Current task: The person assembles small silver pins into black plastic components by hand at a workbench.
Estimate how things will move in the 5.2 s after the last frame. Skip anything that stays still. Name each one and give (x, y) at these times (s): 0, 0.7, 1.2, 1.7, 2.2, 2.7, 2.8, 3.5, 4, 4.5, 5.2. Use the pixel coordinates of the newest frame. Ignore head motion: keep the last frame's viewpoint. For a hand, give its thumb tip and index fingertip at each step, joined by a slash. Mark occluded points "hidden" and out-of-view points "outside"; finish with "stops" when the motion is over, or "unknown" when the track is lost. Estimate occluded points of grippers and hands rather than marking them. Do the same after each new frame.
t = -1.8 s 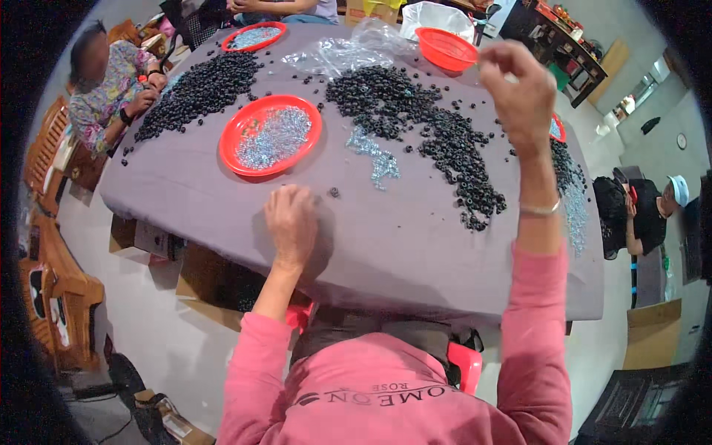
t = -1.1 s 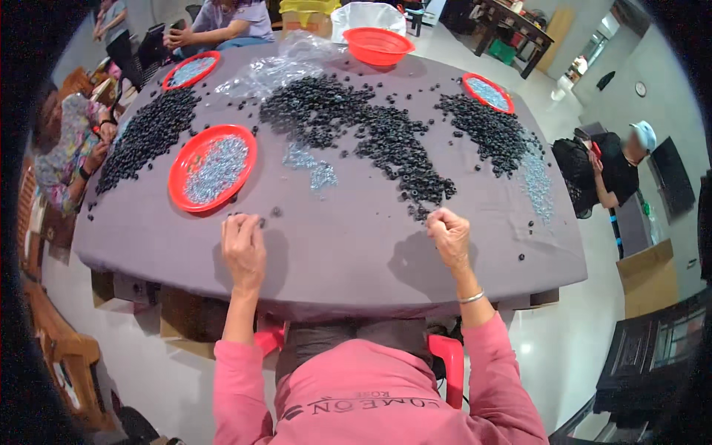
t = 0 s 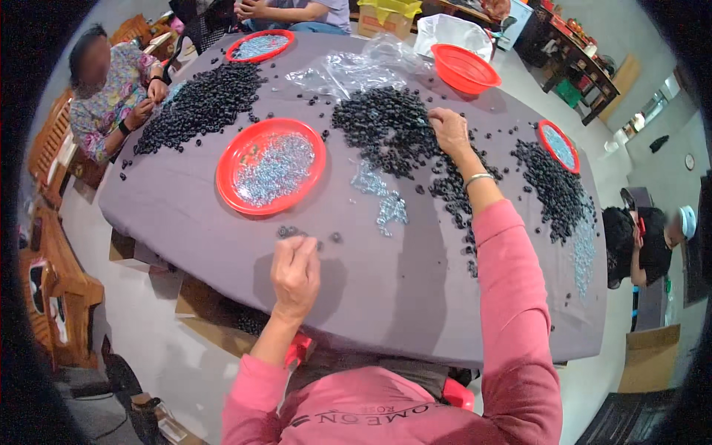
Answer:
left hand: (308, 250)/(310, 240) (312, 253)/(315, 242) (313, 260)/(318, 245) (312, 258)/(319, 245) (311, 252)/(316, 243) (316, 252)/(320, 243) (316, 251)/(319, 242) (316, 247)/(320, 239) (316, 245)/(320, 238) (379, 286)/(386, 280) (405, 289)/(410, 284)
right hand: (432, 118)/(429, 115) (394, 109)/(390, 106) (378, 115)/(375, 114) (473, 131)/(474, 128) (389, 142)/(384, 140) (378, 144)/(375, 141) (377, 145)/(376, 143) (410, 209)/(405, 201) (461, 256)/(457, 253) (509, 292)/(509, 288) (463, 274)/(467, 266)

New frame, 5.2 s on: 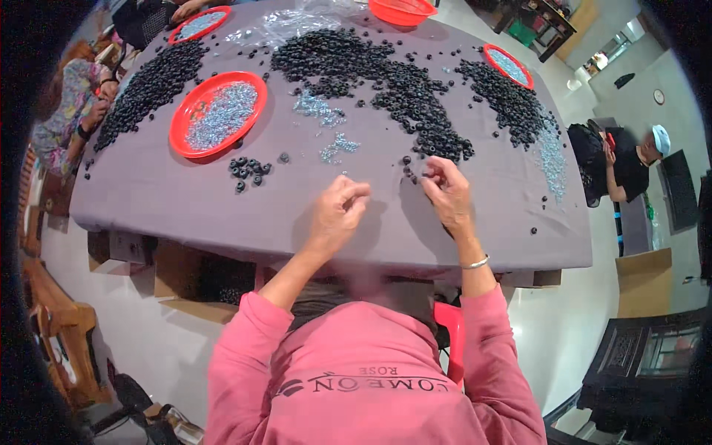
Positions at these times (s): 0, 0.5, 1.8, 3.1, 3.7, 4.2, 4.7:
round black plastic component: (427, 175) (364, 200) (311, 182) (311, 183) (311, 184) (310, 180) (311, 187)
left hand: (363, 200)/(366, 193) (352, 198)/(359, 189) (305, 185)/(307, 175) stops
right hand: (423, 180)/(424, 170) (368, 205)/(366, 193) (356, 172)/(354, 166) (408, 159)/(407, 157) (389, 129)/(388, 124) (413, 134)/(411, 129) (426, 138)/(424, 136)

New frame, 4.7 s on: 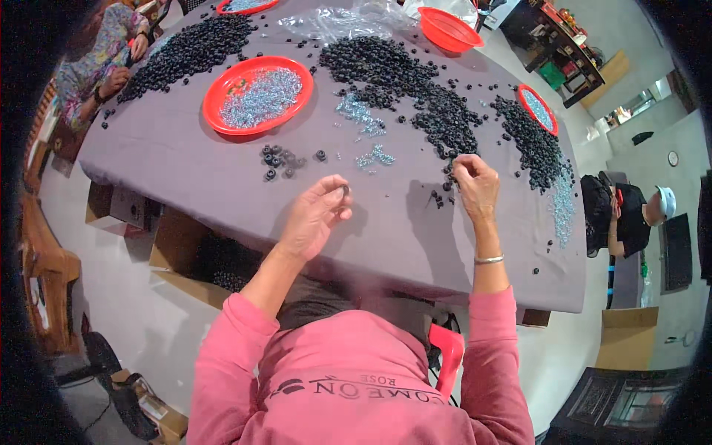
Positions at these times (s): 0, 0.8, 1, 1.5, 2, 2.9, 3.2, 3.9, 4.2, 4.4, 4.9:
round black plastic component: (346, 189) (366, 194) (381, 197) (356, 193) (357, 189) (366, 197) (369, 200) (375, 206) stops
small silver pin: hidden hidden hidden hidden (374, 170) (370, 190) (369, 198) (376, 205) (378, 204) hidden hidden
small black plastic cap: hidden hidden hidden hidden hidden hidden hidden (416, 209) (396, 209) (388, 204) (380, 209)
left hand: (338, 189)/(343, 183) (359, 194)/(365, 187) (372, 197)/(377, 191) (347, 190)/(352, 184) (350, 187)/(354, 181) (344, 188)/(344, 181) (361, 198)/(362, 191) (367, 204)/(370, 196) stops
right hand: (459, 165)/(457, 164) (468, 200)/(466, 197) (456, 198)/(454, 194) (406, 164)/(405, 159) (382, 172)/(381, 167) (368, 200)/(363, 185) (468, 198)/(466, 190) (418, 215)/(419, 206) (398, 216)/(399, 206) (392, 210)/(391, 202) (391, 205)/(383, 198)

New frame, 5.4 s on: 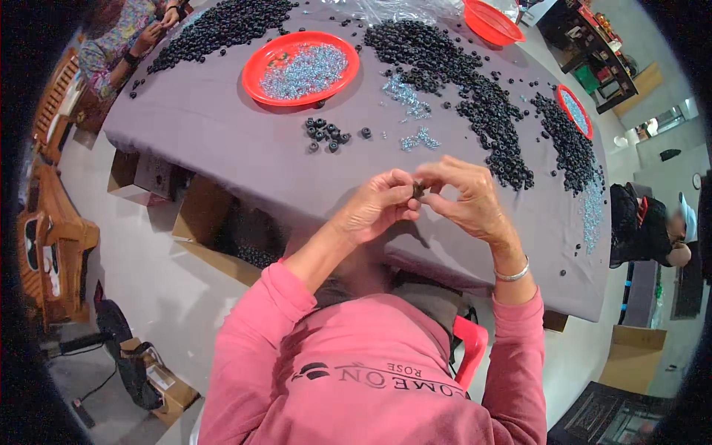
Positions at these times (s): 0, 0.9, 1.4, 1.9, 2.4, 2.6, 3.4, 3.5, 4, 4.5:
round black plastic component: (417, 191) (416, 185) (407, 177) (398, 170) (389, 163) (377, 151) (329, 107) stops
left hand: (410, 185)/(410, 184) (410, 183)/(420, 175) (409, 185)/(416, 177) (410, 183)/(415, 177) (382, 164)/(384, 161) (337, 121)/(336, 114) (267, 117)/(269, 112) (269, 128)/(270, 124) (347, 152)/(351, 150) (400, 179)/(403, 177)
right hand: (431, 193)/(422, 173) (426, 168)/(407, 190) (420, 171)/(416, 196) (419, 172)/(417, 194) (432, 173)/(422, 202) (446, 189)/(446, 210) (467, 194)/(471, 212) (466, 194)/(470, 213) (463, 194)/(464, 209) (517, 165)/(510, 174)

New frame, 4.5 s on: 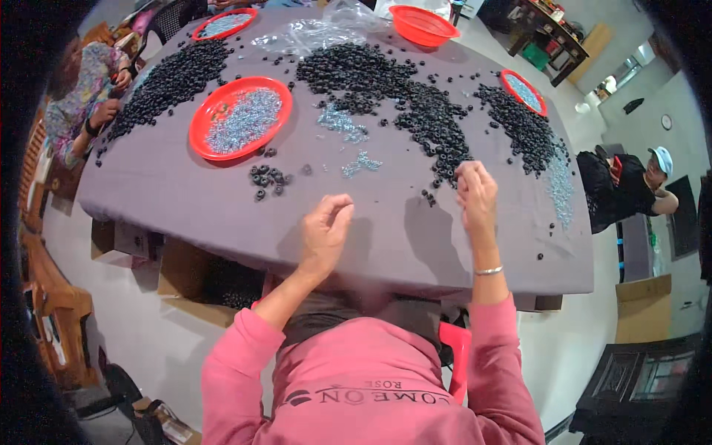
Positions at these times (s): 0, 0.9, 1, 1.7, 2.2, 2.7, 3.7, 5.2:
round black plastic component: hidden (413, 153) (408, 165) (372, 221) (360, 216) (349, 212) hidden hidden
left hand: (348, 208)/(351, 205) (358, 211)/(358, 206) (359, 209)/(360, 205) (364, 220)/(370, 211) (342, 211)/(346, 202) (347, 218)/(351, 208) (369, 189)/(371, 183) (358, 190)/(359, 190)
right hand: (464, 165)/(459, 175) (417, 157)/(420, 152) (413, 169)/(412, 159) (377, 220)/(373, 212) (416, 108)/(414, 104) (403, 100)/(402, 99) (383, 189)/(381, 187) (383, 193)/(380, 189)

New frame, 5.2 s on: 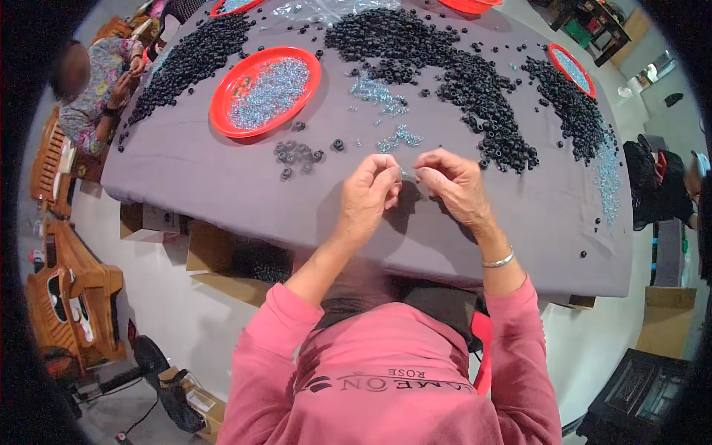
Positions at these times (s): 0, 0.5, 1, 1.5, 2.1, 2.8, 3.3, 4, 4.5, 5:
left hand: (395, 168)/(396, 168) (400, 172)/(401, 171) (400, 173)/(399, 169) (395, 171)/(393, 168) (396, 170)/(396, 168) (397, 171)/(397, 168) (396, 170)/(396, 169) (401, 177)/(406, 174) (403, 179)/(406, 182) (400, 176)/(400, 174)
right hand: (422, 172)/(419, 168) (414, 176)/(416, 168) (411, 172)/(408, 178) (414, 170)/(413, 171) (408, 170)/(404, 173) (411, 168)/(413, 183) (419, 165)/(415, 175) (414, 177)/(418, 182) (415, 185)/(418, 187) (415, 181)/(419, 181)

